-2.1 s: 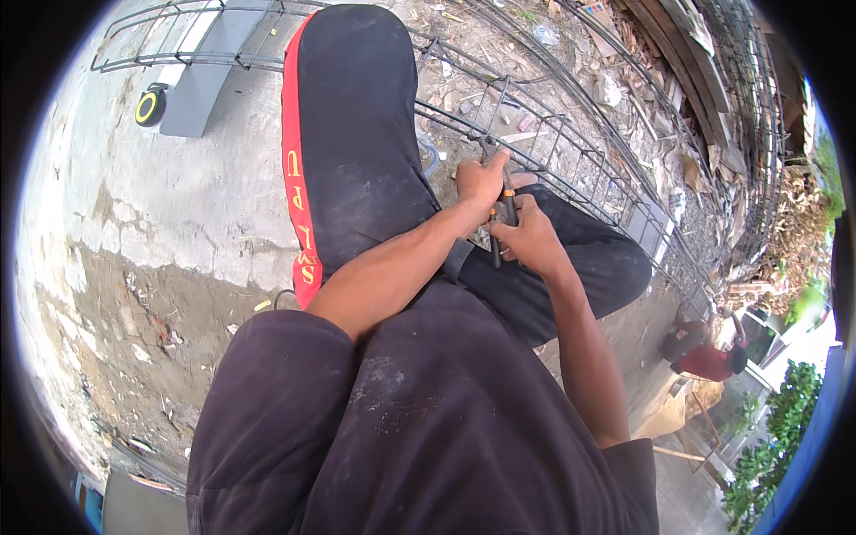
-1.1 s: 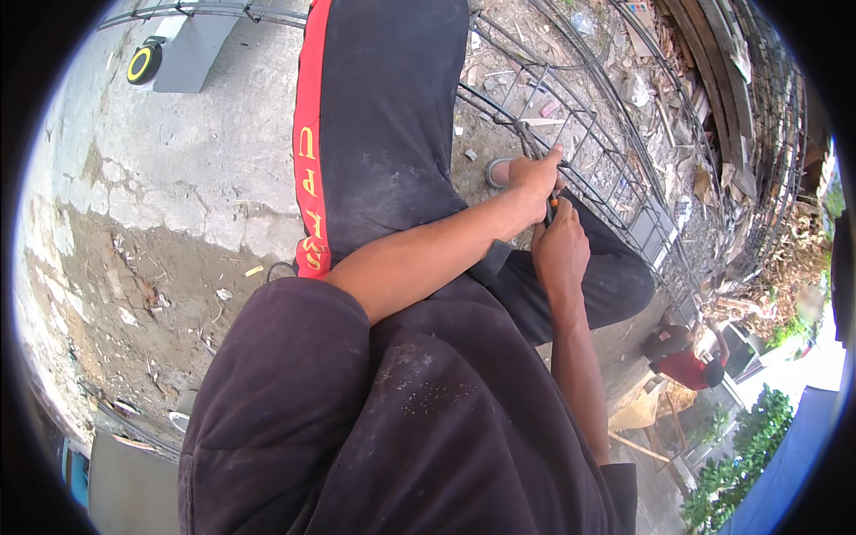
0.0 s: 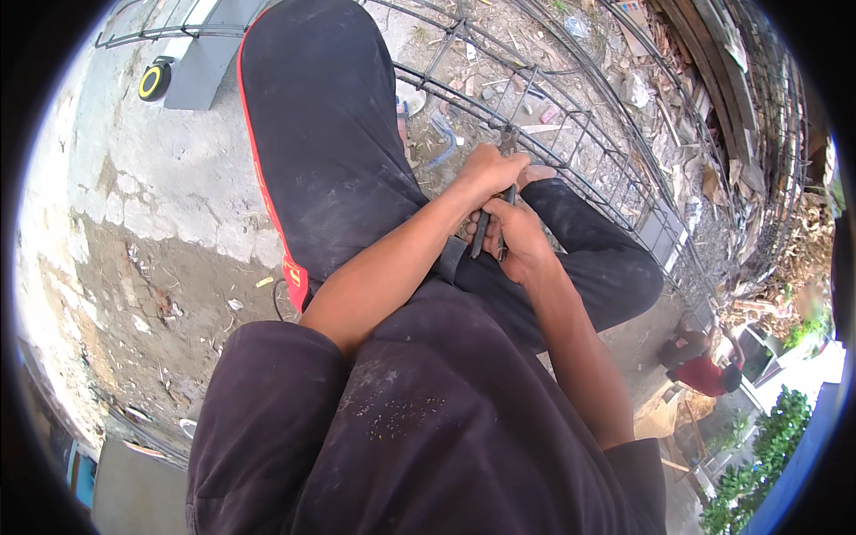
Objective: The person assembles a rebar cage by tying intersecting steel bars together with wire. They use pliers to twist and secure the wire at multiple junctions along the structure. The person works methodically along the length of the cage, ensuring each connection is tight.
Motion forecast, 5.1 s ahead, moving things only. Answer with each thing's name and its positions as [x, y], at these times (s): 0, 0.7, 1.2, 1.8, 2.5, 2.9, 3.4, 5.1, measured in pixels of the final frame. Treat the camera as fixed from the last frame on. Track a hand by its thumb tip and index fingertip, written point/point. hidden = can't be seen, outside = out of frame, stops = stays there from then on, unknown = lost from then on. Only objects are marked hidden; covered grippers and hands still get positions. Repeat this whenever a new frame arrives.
black pliers with orange bands: [500, 190] [478, 181] [524, 181] [529, 180] [518, 177] [539, 157] [684, 177] [611, 173]
white plastic bucket: hidden hidden hidden hidden hidden hidden [454, 229] [446, 273]
left hand: [523, 158]/[506, 176] [518, 134]/[499, 153] [532, 140]/[534, 161] [533, 129]/[537, 156] [538, 137]/[534, 156] [573, 130]/[557, 145] [518, 68]/[511, 72] [414, 272]/[390, 267]
right hand: [485, 199]/[476, 204] [461, 177]/[455, 188] [521, 215]/[542, 208] [529, 220]/[552, 203] [516, 211]/[528, 213] [537, 203]/[548, 187] [667, 203]/[671, 161] [506, 291]/[495, 294]

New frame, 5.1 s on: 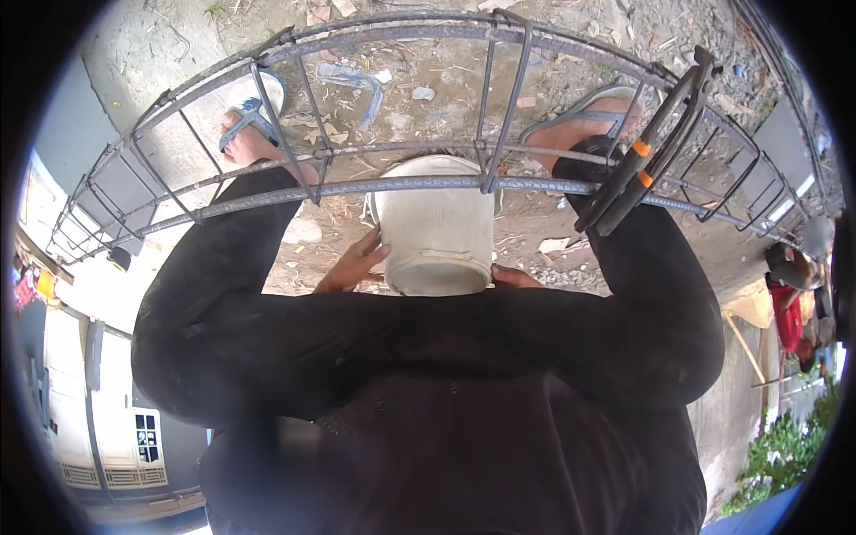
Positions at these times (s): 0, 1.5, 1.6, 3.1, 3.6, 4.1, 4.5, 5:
white plastic bucket: [435, 227] [552, 232] stops
left hand: [390, 247]/[382, 223] [182, 426]/[154, 318] [129, 405]/[117, 216] unknown
right hand: [486, 270]/[483, 261] [760, 363]/[775, 352] [757, 360]/[773, 352] unknown

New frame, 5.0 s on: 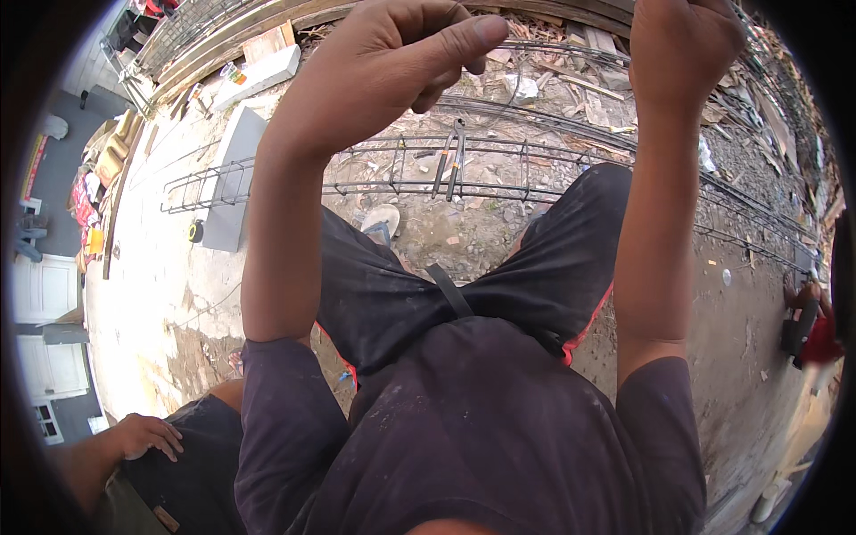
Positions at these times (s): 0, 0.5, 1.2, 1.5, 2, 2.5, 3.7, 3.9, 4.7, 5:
thin piece of tie wire: hidden hidden [443, 50] [441, 79] [474, 103] [474, 118] [447, 104] [451, 115] [465, 118] [455, 117]
right hand: outside [532, 93]/[520, 110] [493, 52]/[487, 39] [468, 86]/[466, 81] [501, 92]/[497, 88] [497, 117]/[493, 115] [470, 109]/[477, 110] [456, 107]/[459, 107] [464, 104]/[462, 87] [458, 111]/[458, 106]

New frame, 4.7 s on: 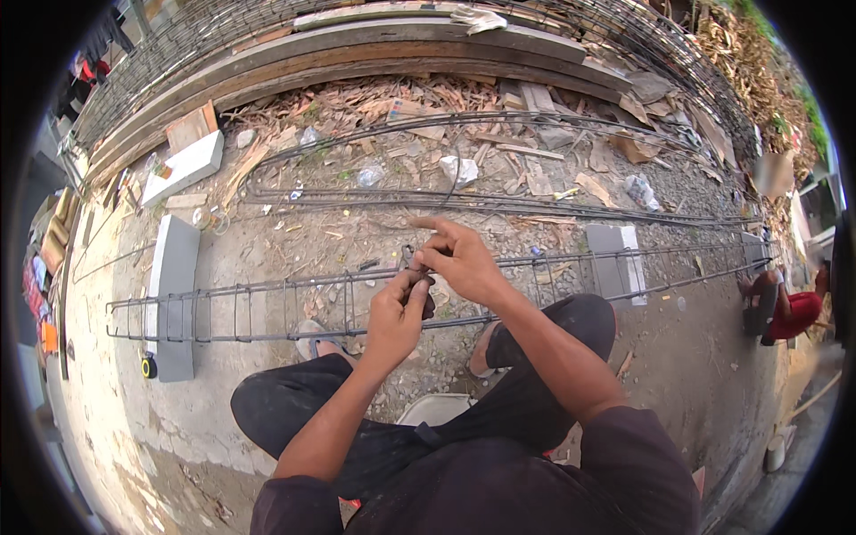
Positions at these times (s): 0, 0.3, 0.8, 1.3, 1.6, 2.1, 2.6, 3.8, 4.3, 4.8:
thin piece of tie wire: [423, 272] [411, 271] [271, 347] [290, 315] [304, 292] [276, 358] [249, 358] hidden hidden hidden
left hand: [425, 284]/[431, 290] [414, 278]/[422, 287] [159, 273]/[169, 265] [177, 274]/[191, 270] [230, 255]/[248, 251] [180, 263]/[199, 259] [146, 292]/[153, 284] [135, 316]/[163, 313] [155, 282]/[171, 299] [153, 278]/[165, 301]
right hand: [420, 256]/[413, 228] [414, 265]/[411, 252] [392, 424]/[388, 424] [484, 289]/[495, 240] [365, 345]/[366, 328] [378, 417]/[376, 411] [372, 423]/[373, 434] [393, 424]/[381, 433] [432, 438]/[416, 447] [446, 458]/[419, 450]

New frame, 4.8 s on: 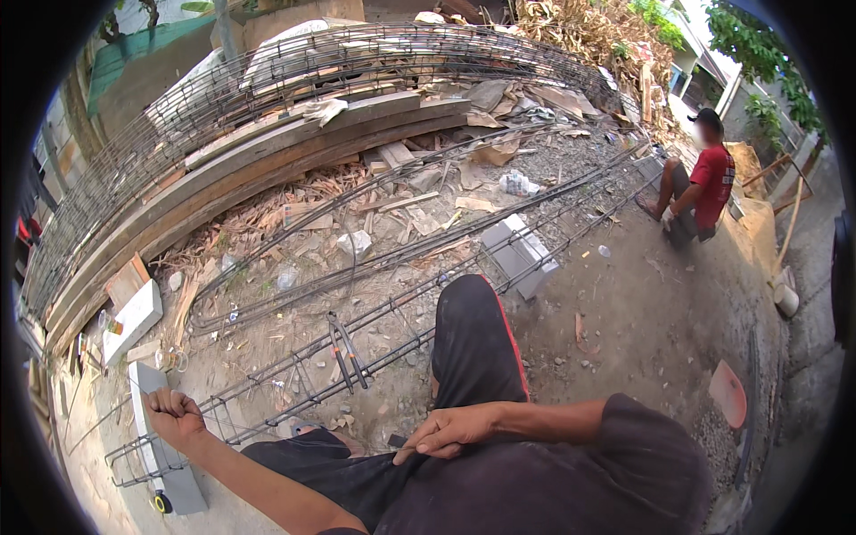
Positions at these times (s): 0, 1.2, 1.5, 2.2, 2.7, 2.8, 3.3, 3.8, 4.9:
thin piece of tie wire: hidden [242, 306] [253, 335] [296, 341] hidden hidden hidden hidden [293, 351]
left hand: [141, 392]/[156, 408] [202, 321]/[217, 351] [203, 324]/[218, 354] [233, 309]/[258, 328] [175, 334]/[206, 343] [165, 351]/[196, 355] [186, 347]/[221, 353] [228, 313]/[264, 304] [293, 354]/[290, 369]
right hand: [419, 448]/[401, 458] [306, 375]/[311, 379] [304, 346]/[315, 356] [366, 364]/[367, 370] [279, 332]/[295, 338] [300, 367]/[314, 363] [286, 363]/[285, 365] [280, 328]/[268, 312] [302, 347]/[306, 348]

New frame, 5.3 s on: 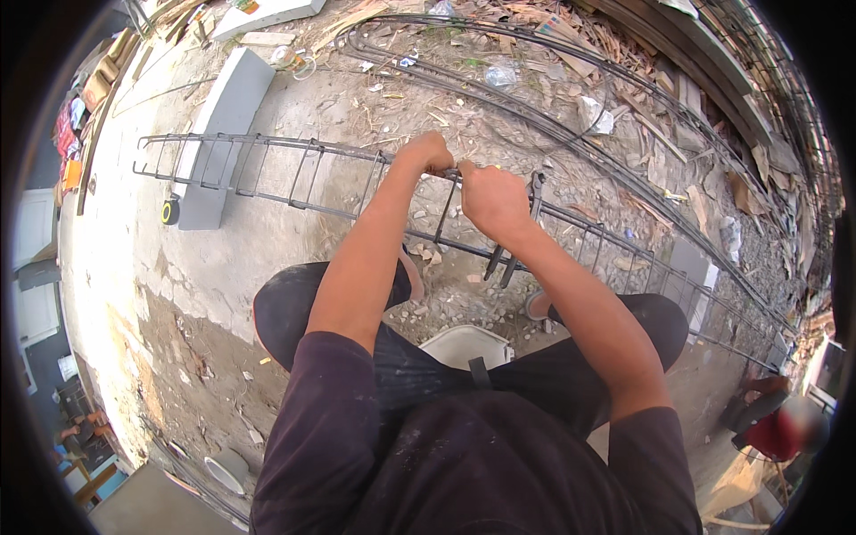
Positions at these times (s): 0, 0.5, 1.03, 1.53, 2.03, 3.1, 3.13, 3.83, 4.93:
thin piece of tie wire: [455, 169] [469, 157] [468, 165] [464, 179] [464, 177] [465, 191] [465, 191] [478, 121] [530, 145]
left hand: [441, 166]/[438, 167] [458, 165]/[456, 159] [460, 166]/[451, 163] [461, 163]/[457, 161] [465, 159]/[464, 158] [468, 159]/[464, 157] [468, 159]/[464, 157] [474, 165]/[464, 160] [477, 147]/[456, 157]
right hand: [473, 184]/[471, 179] [483, 151]/[489, 148] [472, 167]/[481, 168] [468, 197]/[481, 195] [466, 202]/[480, 193] [464, 220]/[479, 219] [460, 213]/[471, 216] [501, 89]/[495, 79] [590, 110]/[583, 118]

